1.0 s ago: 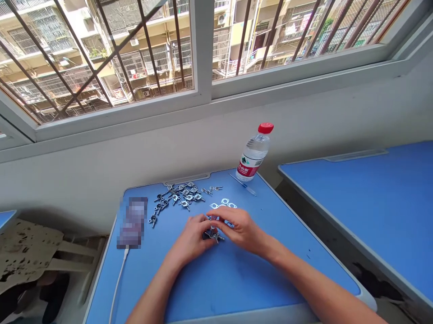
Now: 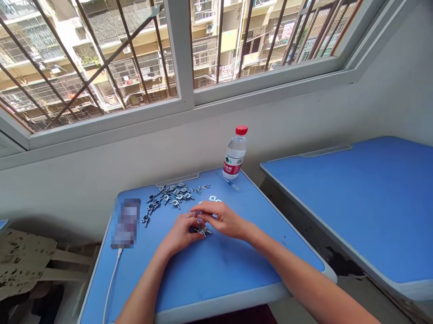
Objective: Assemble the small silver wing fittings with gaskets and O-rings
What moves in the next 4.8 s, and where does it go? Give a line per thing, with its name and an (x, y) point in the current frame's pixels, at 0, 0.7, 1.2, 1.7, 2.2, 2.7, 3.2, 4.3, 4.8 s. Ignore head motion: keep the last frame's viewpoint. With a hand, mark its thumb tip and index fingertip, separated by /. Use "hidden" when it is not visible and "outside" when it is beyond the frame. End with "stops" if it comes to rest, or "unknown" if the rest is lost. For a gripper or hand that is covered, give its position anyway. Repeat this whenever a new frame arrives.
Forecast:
right hand: (200, 215)/(190, 215) (199, 215)/(198, 223) (199, 216)/(188, 214) (199, 215)/(199, 225) (201, 214)/(192, 217) (199, 216)/(194, 223) (204, 208)/(200, 213) (205, 214)/(199, 224) (203, 211)/(197, 217)

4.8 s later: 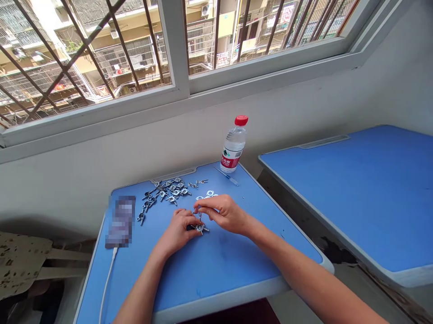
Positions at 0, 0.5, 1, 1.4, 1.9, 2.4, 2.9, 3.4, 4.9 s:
left hand: (203, 233)/(206, 228) (202, 233)/(206, 229) (203, 234)/(204, 232) (202, 234)/(204, 232) (201, 232)/(199, 236) (202, 233)/(202, 233) (202, 233)/(204, 230) stops
right hand: (199, 208)/(194, 214) (196, 213)/(192, 220) (196, 215)/(190, 222) (196, 214)/(191, 221) (195, 218)/(190, 224) (196, 214)/(195, 223) (200, 208)/(201, 215) (201, 209)/(201, 215) (208, 213)/(197, 220)

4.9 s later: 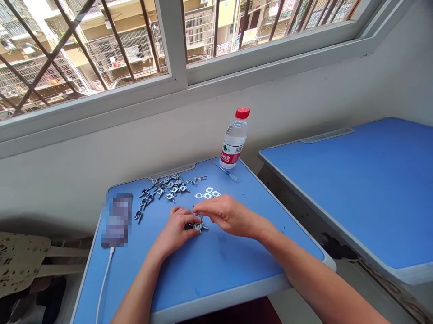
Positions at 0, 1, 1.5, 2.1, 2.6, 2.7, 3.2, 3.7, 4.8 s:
silver wing fitting with cover plate: (199, 227) (200, 228) (200, 228) (199, 230) (199, 228) (199, 227) (190, 220) (180, 200) (167, 198)
small screwdriver: (200, 216) (195, 218) (195, 218) (194, 220) (193, 221) (193, 222) (206, 193) stops
left hand: (200, 232)/(204, 228) (200, 233)/(205, 228) (200, 233)/(206, 228) (200, 228)/(197, 232) (199, 230)/(199, 233) (199, 230)/(198, 234) (189, 223)/(193, 218) (180, 203)/(183, 198) (160, 202)/(163, 200)
right hand: (207, 211)/(195, 219) (197, 213)/(189, 218) (197, 213)/(190, 219) (197, 221)/(184, 229) (196, 217)/(188, 225) (194, 218)/(187, 226) (210, 182)/(205, 183) (214, 175)/(210, 177) (211, 179)/(207, 180)

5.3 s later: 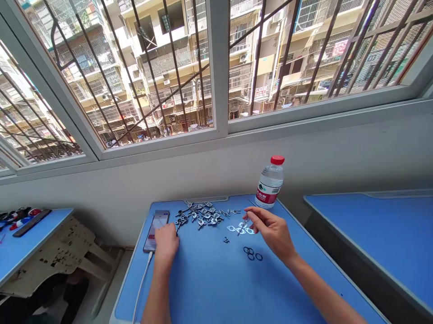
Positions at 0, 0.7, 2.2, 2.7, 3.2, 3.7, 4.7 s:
wing fitting body with dark center: (177, 229) (217, 263) (225, 258) (226, 260) (226, 262) stops
small screwdriver: (244, 225) (244, 225) (238, 214) (238, 217) (238, 221) (239, 253) (249, 237)
small silver wing lever: (227, 213) (227, 213) (227, 213) (228, 216) (229, 219) (227, 255) (229, 260)
left hand: (175, 238)/(176, 233) (210, 264)/(218, 256) (221, 261)/(226, 257) (221, 264)/(227, 260) (221, 266)/(227, 261) (219, 263)/(225, 263) (219, 262)/(227, 261)
right hand: (247, 213)/(243, 212) (247, 211)/(245, 212) (232, 211)/(229, 211) (224, 212)/(224, 212) (230, 218)/(230, 223) (234, 253)/(234, 258) (241, 236)/(242, 241)

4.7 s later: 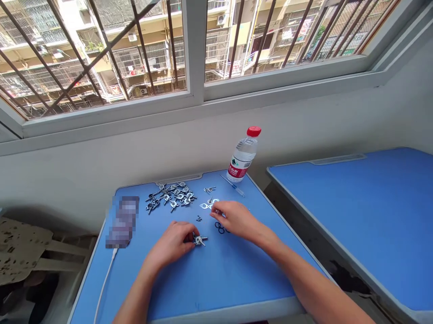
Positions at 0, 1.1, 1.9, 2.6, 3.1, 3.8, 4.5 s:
small screwdriver: (220, 213) (218, 204) (220, 218) (203, 244) (204, 237) (221, 209) (216, 202)
black O-ring: (217, 225) (217, 225) (217, 224) (199, 240) stops
right hand: (212, 214)/(214, 218) (214, 207)/(213, 207) (219, 222)/(217, 226) (205, 244)/(201, 248) (202, 238)/(200, 241) (215, 208)/(213, 212) (213, 204)/(210, 199)

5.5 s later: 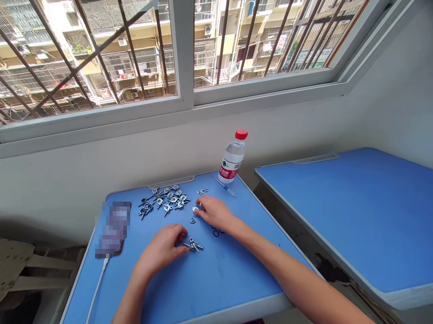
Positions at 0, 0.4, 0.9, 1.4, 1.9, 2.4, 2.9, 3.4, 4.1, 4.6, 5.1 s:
small screwdriver: (208, 206) (207, 207) (206, 223) (210, 236) (204, 240) (204, 232) (207, 238) (206, 244) (205, 246) (206, 246) (225, 207)
silver oval gasket plate: (196, 209) (198, 208) (190, 226) (198, 240) (194, 243) (193, 243) (195, 243) stops
left hand: (185, 249)/(188, 241) (183, 239)/(186, 234) (189, 229)/(189, 237) (192, 235)/(192, 245) (186, 242)/(194, 247) (182, 247)/(192, 243) (191, 253)/(194, 246) (190, 250)/(193, 250) (189, 250)/(193, 252) (190, 249)/(193, 251) (188, 247)/(194, 250)
right hand: (196, 211)/(197, 207) (200, 208)/(198, 210) (193, 227)/(192, 230) (207, 239)/(203, 246) (205, 245)/(201, 251) (200, 236)/(199, 242) (209, 242)/(207, 247) (209, 245)/(210, 250) (209, 244)/(212, 253) (210, 244)/(212, 252) (224, 209)/(223, 215)

